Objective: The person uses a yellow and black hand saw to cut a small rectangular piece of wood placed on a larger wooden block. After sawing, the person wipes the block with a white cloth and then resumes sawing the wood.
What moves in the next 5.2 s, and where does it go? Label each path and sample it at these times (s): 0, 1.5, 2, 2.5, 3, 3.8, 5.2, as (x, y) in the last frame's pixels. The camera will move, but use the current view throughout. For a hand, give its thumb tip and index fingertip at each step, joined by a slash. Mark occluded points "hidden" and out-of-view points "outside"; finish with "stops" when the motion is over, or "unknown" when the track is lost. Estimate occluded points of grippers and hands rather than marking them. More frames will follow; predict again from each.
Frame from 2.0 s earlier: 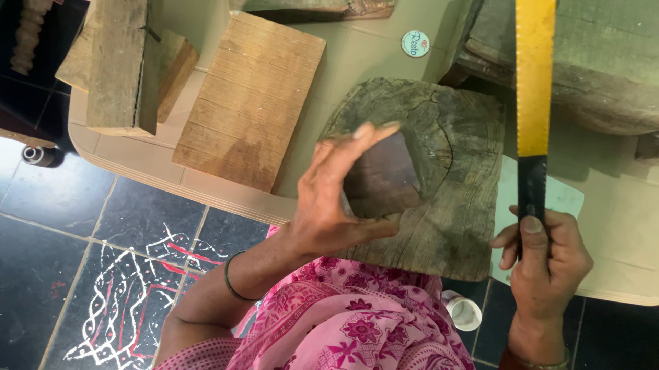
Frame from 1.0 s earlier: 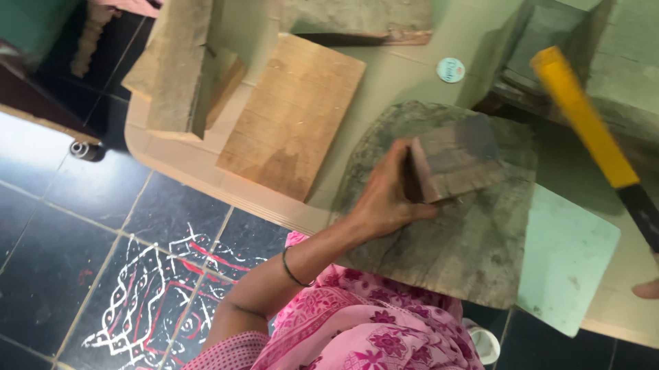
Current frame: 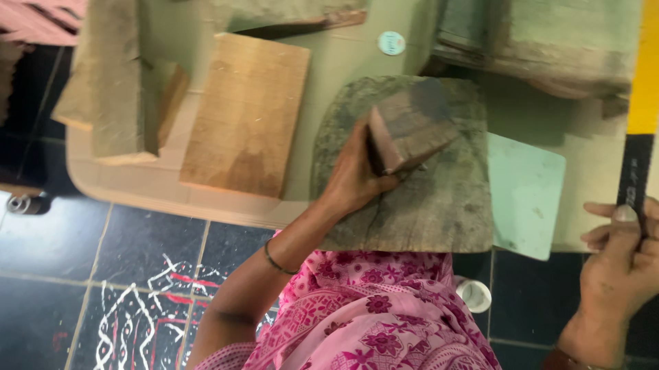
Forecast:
yellow and black saw blade: (645, 103) outside outside stops
small dark wooden block: (412, 125) (424, 136) (425, 132) (404, 101) (404, 86) (459, 122) hidden
white cloth: hidden hidden hidden outside outside outside (544, 152)
left hand: (398, 183)/(374, 112) (413, 188)/(395, 121) (415, 187)/(391, 120) (292, 32)/outside outside (232, 74)/outside (511, 223)/(530, 171)
right hand: (629, 211)/(613, 209) outside (657, 76)/outside (467, 41)/outside (411, 117)/(384, 38) (414, 136)/(459, 76) (479, 214)/(505, 157)

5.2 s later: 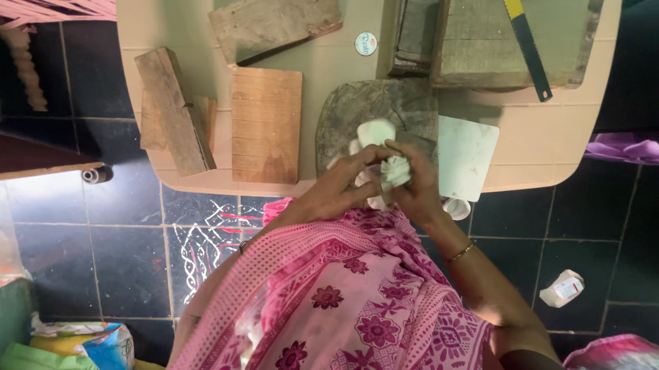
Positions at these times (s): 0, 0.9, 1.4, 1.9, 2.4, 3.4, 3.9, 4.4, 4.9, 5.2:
small dark wooden block: hidden (404, 144) (404, 144) (392, 128) (383, 141) (376, 146) (396, 143) (386, 146) (373, 154) (359, 155)
white cloth: (379, 159) (444, 135) (456, 130) (418, 148) (401, 97) (387, 125) (449, 151) (417, 191) (418, 177) (408, 174)
left hand: (383, 187)/(396, 154) (360, 172)/(365, 148) (368, 179)/(371, 158) (384, 169)/(371, 116) (378, 167)/(373, 123) (365, 161)/(351, 132) (372, 173)/(358, 131) (383, 201)/(376, 184) (371, 187)/(375, 168) (353, 198)/(347, 169)
right hand: (382, 174)/(392, 139) (425, 151)/(437, 118) (470, 134)/(465, 118) (421, 145)/(414, 130) (391, 109)/(392, 93) (403, 136)/(401, 114) (450, 157)/(466, 142) (426, 194)/(427, 182) (439, 174)/(440, 161) (425, 171)/(424, 153)

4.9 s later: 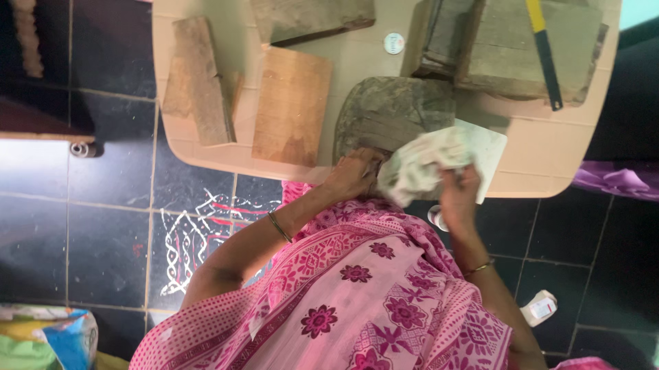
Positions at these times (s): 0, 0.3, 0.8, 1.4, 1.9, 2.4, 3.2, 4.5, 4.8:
small dark wooden block: (383, 139) (373, 135) (373, 135) (361, 119) (360, 119) (353, 136) (177, 142) outside outside
white cloth: (424, 164) (416, 161) (339, 148) (294, 85) (301, 95) stops
left hand: (373, 176)/(379, 158) (356, 183)/(352, 156) (330, 170)/(323, 148) (333, 159)/(315, 102) (352, 146)/(336, 96) (243, 153)/(194, 122) (197, 177)/(155, 123) (162, 12)/outside (165, 16)/outside
right hand: (442, 165)/(444, 153) (428, 163)/(428, 145) (337, 173)/(337, 146) (377, 150)/(395, 109) (366, 153)/(382, 104) (365, 168)/(385, 121) (215, 153)/(165, 112) (402, 143)/(422, 131) (408, 143)/(427, 132)

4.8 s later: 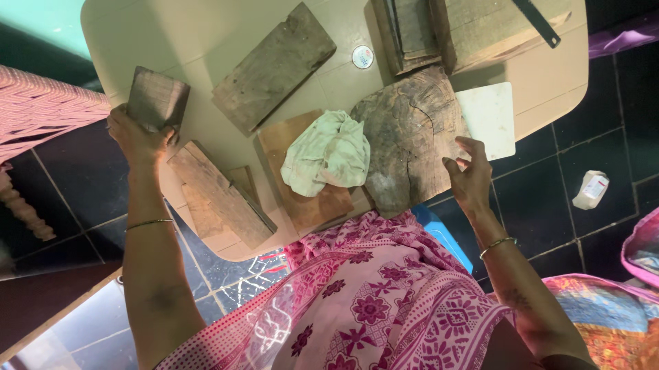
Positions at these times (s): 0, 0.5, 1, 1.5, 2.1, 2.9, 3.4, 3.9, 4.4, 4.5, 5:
yellow and black saw blade: (531, 14) (531, 14) (531, 14) outside outside outside outside outside outside outside (536, 108)
small dark wooden block: (158, 101) (168, 115) (185, 95) stops
white cloth: (326, 152) (326, 152) (353, 139) (356, 129) (360, 117) (360, 117) (360, 117) (360, 117) (343, 161) (332, 164) (342, 152)
stack of thick wooden blocks and boards: (484, 29) (484, 29) (484, 29) (484, 29) (484, 29) outside outside outside outside stops
left hand: (173, 129)/(125, 106) (172, 129)/(125, 121) (365, 158)/(325, 121) (399, 149)/(375, 117) (428, 105)/(407, 69) (435, 55)/(391, 32) outside outside/(395, 6) (356, 167)/(310, 154) (365, 185)/(320, 164) (332, 171)/(319, 166)
right hand: (445, 157)/(460, 139) (515, 109)/(537, 90) (597, 45)/(625, 21) (575, 55)/(591, 47) (625, 26)/(620, 32) (577, 14)/(571, 20) (591, 0)/(587, 5) (613, 10)/(613, 13) (626, 52)/(639, 42) (584, 74)/(607, 53) (480, 161)/(476, 146)

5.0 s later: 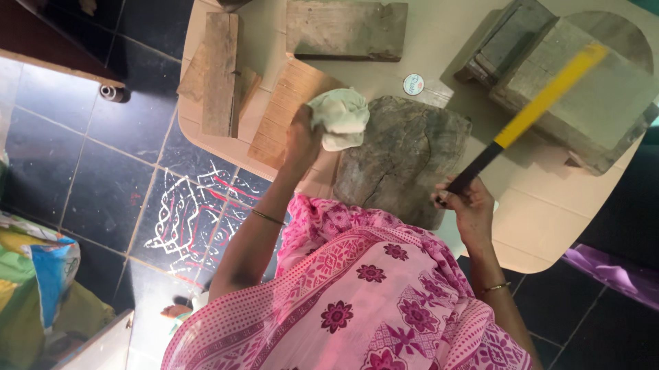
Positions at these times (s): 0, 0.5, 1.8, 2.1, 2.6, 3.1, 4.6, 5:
yellow and black saw blade: (518, 125) (524, 138) (539, 178) (535, 189) (545, 186) (534, 187) (458, 175) (422, 206)
white cloth: (339, 117) outside outside stops
grey-brown wooden plank: (346, 30) (346, 30) (351, 20) (350, 17) (448, 156) (441, 162) (455, 157) (455, 157)
orange-brown wooden board: (293, 115) (293, 115) (293, 115) (293, 115) (293, 115) (293, 115) (390, 31) (394, 35)
left hand: (320, 126)/(312, 115) outside (344, 59)/outside (348, 55)/outside (433, 189)/(457, 128) (449, 194)/(417, 149) (387, 85)/(369, 60) (368, 192)/(377, 186)
right hand: (445, 193)/(449, 179) (448, 200)/(455, 189) (486, 214)/(478, 210) (492, 226)/(485, 221) (548, 238)/(542, 231) (531, 238)/(526, 230) (500, 216)/(501, 207) (470, 218)/(471, 208)

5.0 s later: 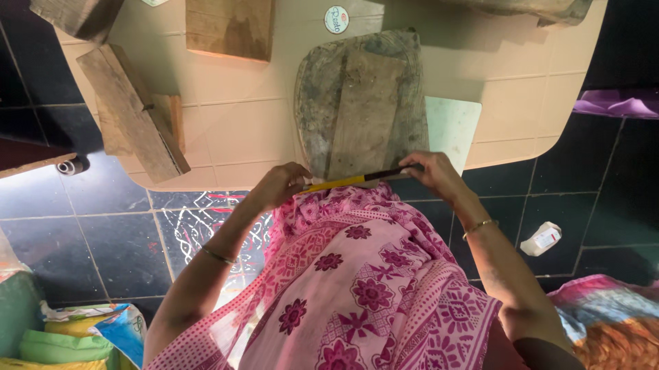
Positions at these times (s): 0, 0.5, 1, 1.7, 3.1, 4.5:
yellow and black saw blade: (355, 180) (363, 98) (359, 142) (362, 77) (351, 140) (346, 107)
left hand: (300, 187)/(308, 176) (304, 105)/(305, 101) (298, 142)/(299, 138) (295, 62)/(291, 66) (285, 135)/(282, 133) (276, 129)/(276, 127)
right hand: (405, 172)/(402, 161) (420, 95)/(422, 87) (419, 157)/(411, 148) (437, 81)/(430, 76) (415, 137)/(415, 131) (411, 142)/(410, 137)

